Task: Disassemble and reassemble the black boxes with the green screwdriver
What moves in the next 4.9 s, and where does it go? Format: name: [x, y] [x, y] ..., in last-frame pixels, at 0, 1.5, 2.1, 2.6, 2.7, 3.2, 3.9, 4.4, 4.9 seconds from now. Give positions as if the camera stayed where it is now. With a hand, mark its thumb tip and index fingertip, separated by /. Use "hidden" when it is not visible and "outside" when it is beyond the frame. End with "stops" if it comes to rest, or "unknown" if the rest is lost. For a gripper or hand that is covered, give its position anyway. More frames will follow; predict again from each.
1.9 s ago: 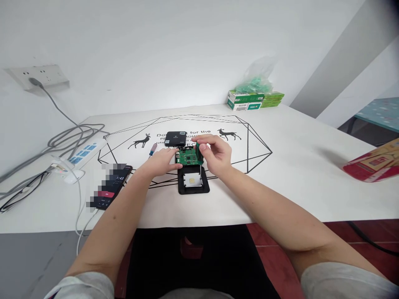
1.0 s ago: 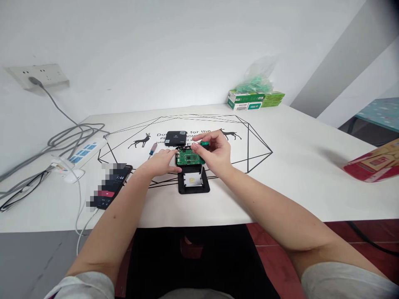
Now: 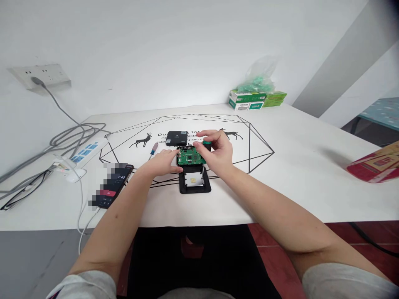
green-handled screwdriver: [205, 154] [204, 157] [215, 146] [221, 157] [220, 156] [215, 148] stops
black box cover with label and metal plate: [195, 180] [195, 180] [196, 180] [197, 169] [191, 160] [165, 135] [191, 151] [192, 158] [192, 159]
black box shell with green circuit board: [190, 157] [190, 157] [190, 152] [190, 152] [190, 152] [190, 161] [193, 166] [192, 168] [192, 169]
left hand: [183, 170]/[180, 152] [183, 170]/[179, 147] [197, 189]/[194, 179] [198, 175]/[194, 166] [194, 159]/[190, 154] [164, 131]/[161, 135] [189, 157]/[183, 142] [186, 173]/[187, 152] [184, 174]/[187, 153]
right hand: [195, 143]/[205, 143] [195, 148]/[209, 145] [207, 128]/[218, 132] [211, 146]/[214, 143] [206, 146]/[209, 143] [197, 173]/[205, 170] [193, 165]/[185, 145] [197, 171]/[187, 152] [196, 173]/[187, 154]

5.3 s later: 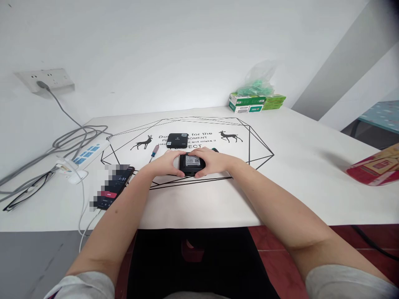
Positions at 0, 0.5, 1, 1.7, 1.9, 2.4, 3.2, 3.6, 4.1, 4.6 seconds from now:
left hand: [186, 177]/[187, 156] [185, 175]/[186, 155] [187, 174]/[186, 155] [186, 174]/[185, 154] [186, 174]/[185, 153] [171, 155]/[175, 152] [171, 155]/[172, 160] [171, 157]/[173, 161] [171, 158]/[170, 162] [176, 151]/[179, 155]
right hand: [196, 178]/[186, 157] [196, 178]/[186, 158] [198, 171]/[194, 158] [204, 170]/[201, 162] [204, 171]/[200, 161] [201, 172]/[197, 162] [210, 157]/[214, 153] [208, 155]/[211, 151] stops

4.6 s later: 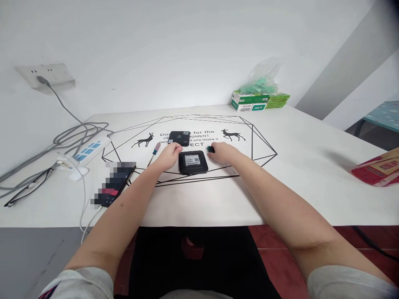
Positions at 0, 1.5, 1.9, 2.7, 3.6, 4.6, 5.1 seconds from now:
left hand: [178, 149]/[180, 153] [176, 151]/[177, 155] [193, 148]/[188, 155] [176, 152]/[180, 153] [175, 151]/[176, 155] [187, 164]/[183, 169] [184, 158]/[182, 164]
right hand: [209, 154]/[212, 152] [203, 149]/[198, 148] [190, 152]/[189, 152] [202, 153]/[198, 158] [210, 148]/[206, 147] [214, 147]/[210, 144] [214, 147]/[210, 143]

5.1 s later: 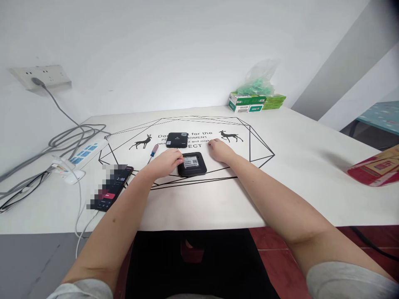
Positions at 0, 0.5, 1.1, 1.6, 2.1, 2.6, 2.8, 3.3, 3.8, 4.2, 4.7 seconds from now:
green-handled screwdriver: hidden hidden hidden [216, 146] [211, 134] [202, 140] [202, 142] [207, 139] [204, 140] stops
left hand: [182, 160]/[181, 165] [186, 179]/[186, 152] [187, 182]/[186, 151] [188, 182]/[186, 152] [190, 184]/[184, 151] stops
right hand: [213, 148]/[208, 145] [213, 147]/[210, 145] [212, 147]/[210, 146] [214, 148]/[216, 143] [210, 128]/[212, 116] [205, 134]/[198, 124] [201, 136]/[198, 126] [202, 135]/[206, 128] [205, 134]/[202, 127] stops

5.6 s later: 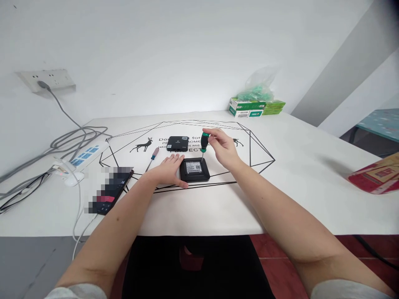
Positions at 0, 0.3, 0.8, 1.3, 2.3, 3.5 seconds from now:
green-handled screwdriver: [204, 145] [204, 145] [207, 145] [204, 145] [204, 145] [192, 158]
right hand: [206, 137]/[201, 131] [205, 139]/[202, 132] [202, 141]/[208, 134] [206, 138]/[202, 133] [202, 142]/[203, 133] [195, 151]/[187, 145]

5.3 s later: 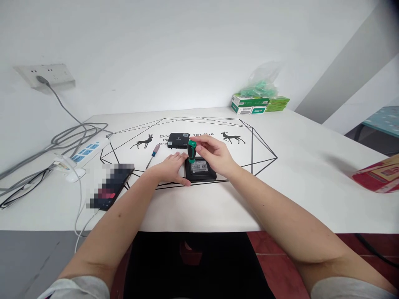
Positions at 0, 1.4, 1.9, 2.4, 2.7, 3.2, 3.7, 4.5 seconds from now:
green-handled screwdriver: [192, 154] [193, 155] [194, 155] [193, 156] [193, 156] [193, 154] [200, 145] [201, 145]
black box cover with label and metal plate: [200, 168] [200, 168] [200, 168] [200, 168] [200, 168] [200, 168] [202, 170] [205, 176]
black box shell with green circuit board: [201, 177] [201, 178] [201, 177] [201, 177] [201, 177] [200, 177] [202, 180] [206, 187]
left hand: [192, 187]/[191, 155] [192, 187]/[189, 156] [192, 186]/[189, 154] [192, 187]/[190, 156] [192, 187]/[189, 156] [192, 187]/[188, 156] [192, 188]/[191, 159] [194, 194]/[193, 169]
right hand: [195, 148]/[190, 142] [197, 149]/[191, 142] [192, 154]/[196, 145] [197, 150]/[188, 142] [197, 149]/[187, 141] [193, 150]/[186, 140] [198, 142]/[199, 128] [198, 144]/[200, 130]

